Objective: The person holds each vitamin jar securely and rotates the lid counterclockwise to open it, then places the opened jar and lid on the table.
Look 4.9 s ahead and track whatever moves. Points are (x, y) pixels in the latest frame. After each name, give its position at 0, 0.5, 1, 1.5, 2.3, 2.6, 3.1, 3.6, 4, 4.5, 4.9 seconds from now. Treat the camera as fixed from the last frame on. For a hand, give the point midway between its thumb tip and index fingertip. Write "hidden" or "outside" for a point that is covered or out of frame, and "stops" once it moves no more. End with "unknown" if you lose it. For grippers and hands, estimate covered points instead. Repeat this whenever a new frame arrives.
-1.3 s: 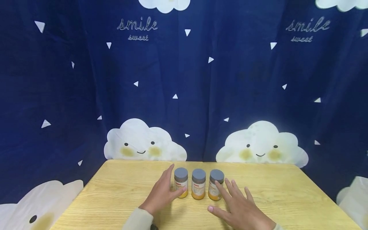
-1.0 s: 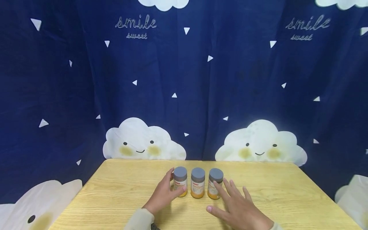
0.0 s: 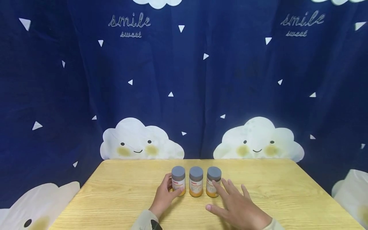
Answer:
vitamin jar with gray lid: (179, 181) (180, 182) (180, 184) (181, 190) (188, 198) (195, 203) (201, 209) (205, 212) stops
left hand: (182, 180) (182, 181) (183, 183) (185, 191) (191, 199) (197, 203) (202, 208) (206, 213) stops
right hand: (212, 193) (212, 195) (211, 195) (211, 195) (211, 197) (211, 199) (206, 201) (206, 203) (209, 204) stops

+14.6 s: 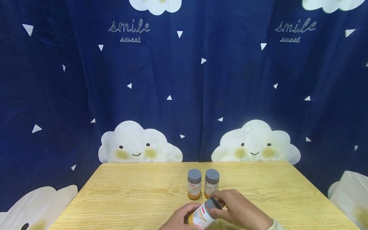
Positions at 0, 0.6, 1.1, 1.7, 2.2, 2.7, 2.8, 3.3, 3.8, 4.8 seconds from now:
right hand: (209, 207) (209, 207) (210, 209) (211, 210) (209, 202) (210, 199) (211, 200) (212, 202) stops

